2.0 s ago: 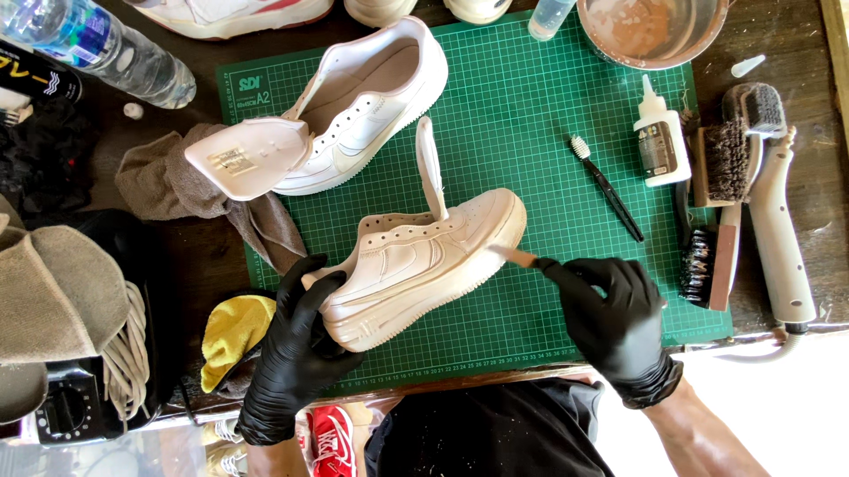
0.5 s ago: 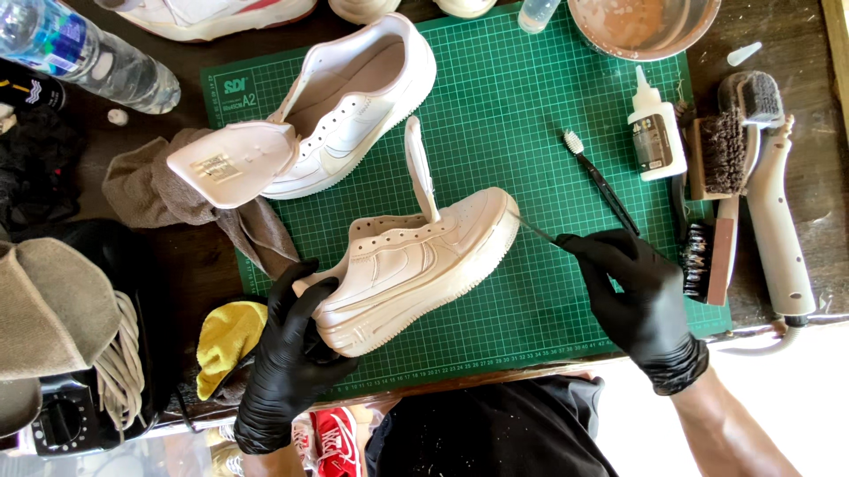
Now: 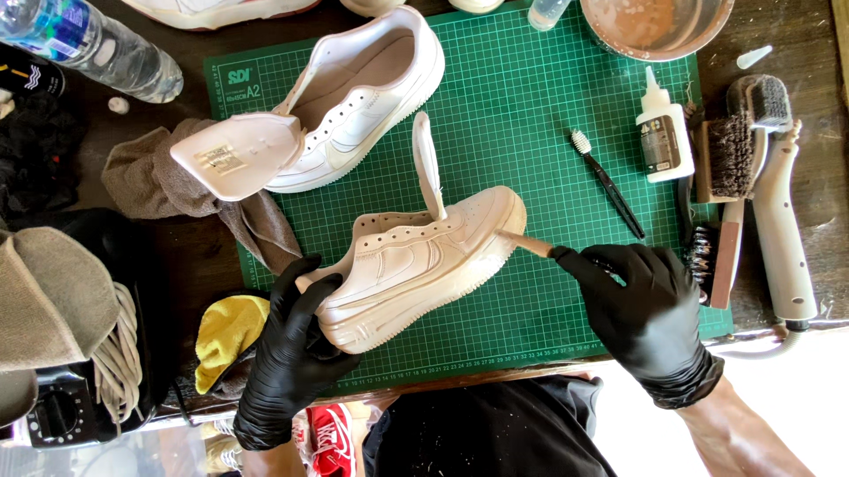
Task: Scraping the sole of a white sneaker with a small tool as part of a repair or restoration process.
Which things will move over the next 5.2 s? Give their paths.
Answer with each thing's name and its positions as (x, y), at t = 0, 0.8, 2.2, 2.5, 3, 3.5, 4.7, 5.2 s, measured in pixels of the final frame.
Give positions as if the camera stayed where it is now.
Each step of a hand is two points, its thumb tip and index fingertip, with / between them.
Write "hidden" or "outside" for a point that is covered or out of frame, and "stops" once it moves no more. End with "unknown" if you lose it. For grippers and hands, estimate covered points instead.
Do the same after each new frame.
small metal scraper with black handle: (543, 248) (535, 260) (550, 236) (531, 261) (550, 239) stops
right hand: (591, 272)/(557, 250) (584, 275)/(550, 259) (588, 253)/(564, 242) (577, 272)/(558, 262) (590, 254)/(566, 242) (588, 248)/(568, 239) (573, 251)/(563, 241) (585, 252)/(562, 240)

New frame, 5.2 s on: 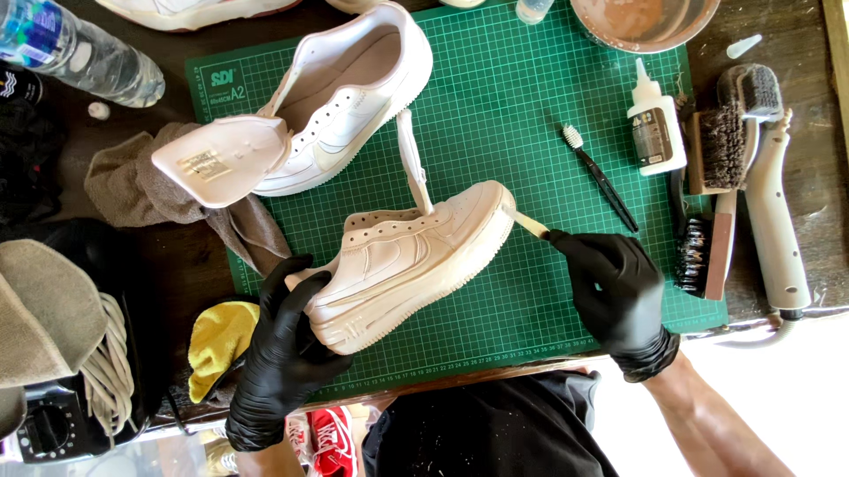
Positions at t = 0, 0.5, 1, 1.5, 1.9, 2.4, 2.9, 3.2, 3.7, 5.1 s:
small metal scraper with black handle: (541, 231) (541, 226) (537, 224) (541, 237) (555, 239) (539, 249) (541, 237) (547, 234) (544, 238) (526, 259)
right hand: (576, 250)/(553, 239) (575, 245)/(554, 234) (574, 243)/(552, 230) (583, 249)/(554, 233) (595, 254)/(574, 243) (553, 261)/(543, 256) (585, 253)/(557, 238) (594, 259)/(560, 233) (587, 259)/(558, 236) (570, 275)/(539, 257)

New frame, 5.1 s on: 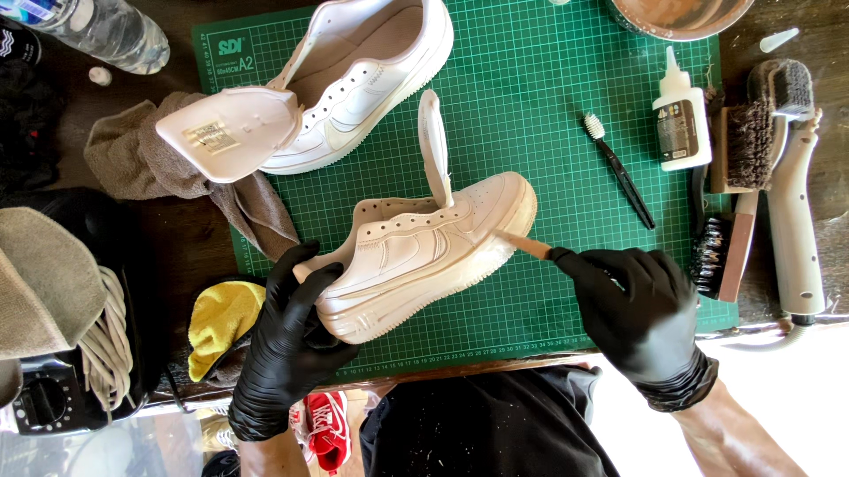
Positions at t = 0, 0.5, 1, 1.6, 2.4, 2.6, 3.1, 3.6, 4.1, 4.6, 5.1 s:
small metal scraper with black handle: (543, 250) (546, 244) (559, 221) (553, 232) (543, 258) (553, 234) (545, 241) (546, 237) (556, 234) (531, 255) (529, 262)
left hand: (361, 333)/(337, 271) (359, 334)/(337, 270) (359, 331)/(339, 268) (360, 332)/(338, 267) (359, 338)/(332, 264) (366, 346)/(337, 271) (374, 356)/(343, 275) (376, 358)/(351, 278) stops
right hand: (587, 269)/(558, 249) (589, 261)/(562, 243) (598, 235)/(576, 225) (598, 252)/(573, 234) (584, 270)/(574, 263) (585, 252)/(571, 245) (577, 258)/(563, 249) (579, 258)/(562, 245) (584, 253)/(574, 245) (570, 275)/(549, 260) (569, 281)/(548, 265)

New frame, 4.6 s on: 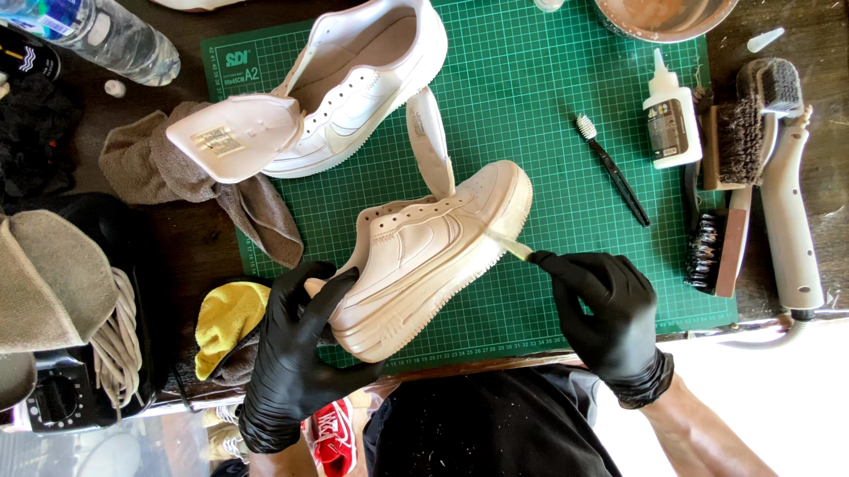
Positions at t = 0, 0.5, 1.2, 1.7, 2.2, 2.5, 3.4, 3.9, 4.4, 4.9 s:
small metal scraper with black handle: (524, 253) (522, 259) (523, 258) (539, 249) (559, 234) (542, 227) (540, 242) (526, 264) (511, 296) (508, 312)
left hand: (379, 357)/(350, 275) (377, 358)/(351, 276) (390, 359)/(351, 275) (392, 362)/(355, 273) (394, 359)/(356, 276) (393, 361)/(359, 278) (394, 360)/(354, 275) (406, 356)/(355, 273) (420, 359)/(365, 276) (425, 362)/(371, 277)
right hand: (563, 272)/(541, 257) (562, 278)/(540, 262) (559, 274)/(540, 269) (566, 267)/(555, 262) (582, 247)/(567, 244) (573, 242)/(558, 238) (571, 258)/(557, 250) (564, 279)/(544, 271) (549, 307)/(532, 296) (549, 321)/(528, 312)

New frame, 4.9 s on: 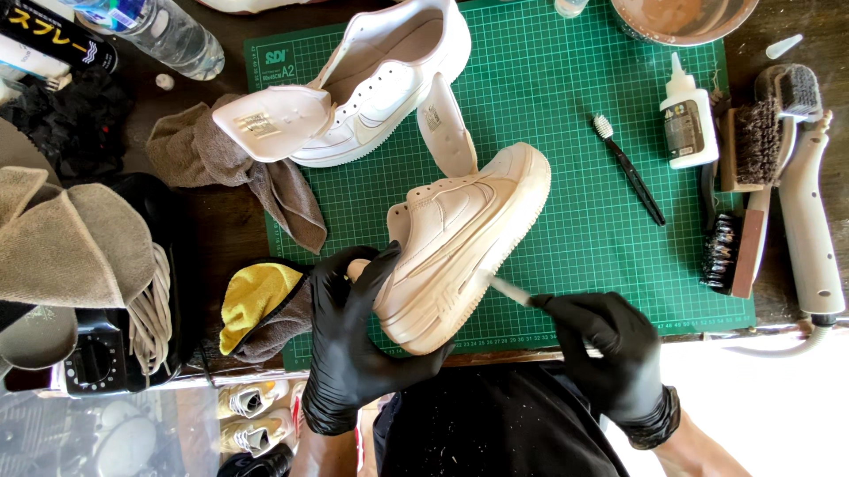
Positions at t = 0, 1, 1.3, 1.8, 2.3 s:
small metal scraper with black handle: (524, 298) (532, 311) (522, 333) (511, 346) (623, 222)
left hand: (442, 339)/(395, 252) (449, 338)/(402, 253) (451, 341)/(401, 254) (451, 342)/(399, 254) (387, 323)/(356, 252)
right hand: (564, 308)/(543, 297) (565, 330)/(552, 315) (559, 346)/(546, 330) (547, 360)/(535, 338) (629, 255)/(620, 241)

